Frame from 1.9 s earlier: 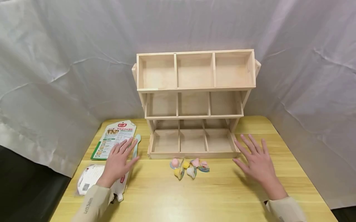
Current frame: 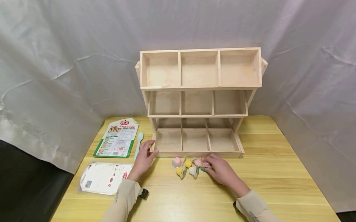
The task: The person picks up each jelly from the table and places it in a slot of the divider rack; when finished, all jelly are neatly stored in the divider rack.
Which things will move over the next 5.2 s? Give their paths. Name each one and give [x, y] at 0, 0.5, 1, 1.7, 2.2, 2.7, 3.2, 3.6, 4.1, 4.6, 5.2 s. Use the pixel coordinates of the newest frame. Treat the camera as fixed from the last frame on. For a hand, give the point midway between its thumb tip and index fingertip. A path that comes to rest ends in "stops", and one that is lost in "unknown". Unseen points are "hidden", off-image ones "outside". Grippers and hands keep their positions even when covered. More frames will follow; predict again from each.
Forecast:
pink jelly cup: [205, 166] [205, 166] [206, 162] [203, 156] [191, 151] [179, 141] [174, 135] [171, 133] [167, 133] [163, 136] [163, 138]
right hand: [205, 166] [205, 166] [205, 161] [202, 155] [191, 148] [179, 139] [173, 133] [169, 133] [165, 133] [162, 135] [162, 139]

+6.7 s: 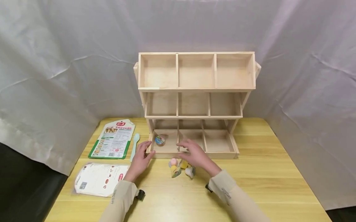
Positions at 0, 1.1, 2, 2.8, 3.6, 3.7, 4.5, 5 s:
white jelly cup: [190, 173] [190, 173] [188, 172] [189, 172] [190, 154] [190, 154] [179, 145] [173, 140]
right hand: [178, 149] [190, 167] [188, 173] [188, 173] [191, 155] [191, 154] [179, 145] [174, 140]

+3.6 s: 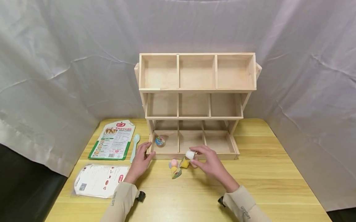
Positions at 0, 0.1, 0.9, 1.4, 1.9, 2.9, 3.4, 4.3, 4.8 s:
white jelly cup: [190, 155] [191, 155] [180, 146] [174, 141] [172, 141] [172, 144] stops
right hand: [191, 156] [191, 155] [180, 146] [174, 141] [172, 140] [169, 145] [169, 146] [178, 144] [191, 154]

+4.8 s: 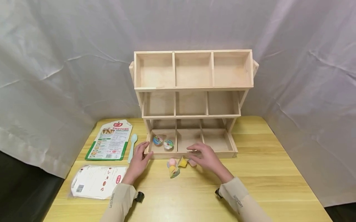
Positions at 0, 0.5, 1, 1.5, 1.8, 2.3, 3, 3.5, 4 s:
pink jelly cup: [192, 163] [192, 162] [193, 166] [192, 167] [192, 166] [193, 157] [191, 143] [193, 137] [193, 136]
right hand: [189, 153] [191, 160] [192, 165] [193, 167] [193, 166] [194, 157] [192, 142] [192, 136] [191, 136]

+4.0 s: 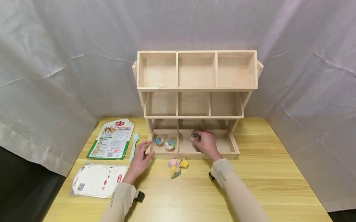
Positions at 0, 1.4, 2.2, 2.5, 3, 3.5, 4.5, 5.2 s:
pink jelly cup: [173, 163] [173, 163] [173, 163] [173, 163] [173, 163] [172, 163] [168, 163] [174, 152]
right hand: [193, 137] [193, 137] [193, 136] [191, 141] [177, 158] [170, 161] [167, 160] [174, 149]

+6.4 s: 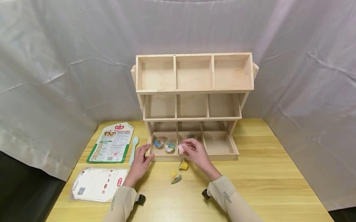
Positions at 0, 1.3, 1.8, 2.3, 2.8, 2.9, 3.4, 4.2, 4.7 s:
pink jelly cup: [181, 149] [185, 146] [185, 146] [186, 145] [188, 144] [188, 144] [187, 144] [185, 147] [186, 147]

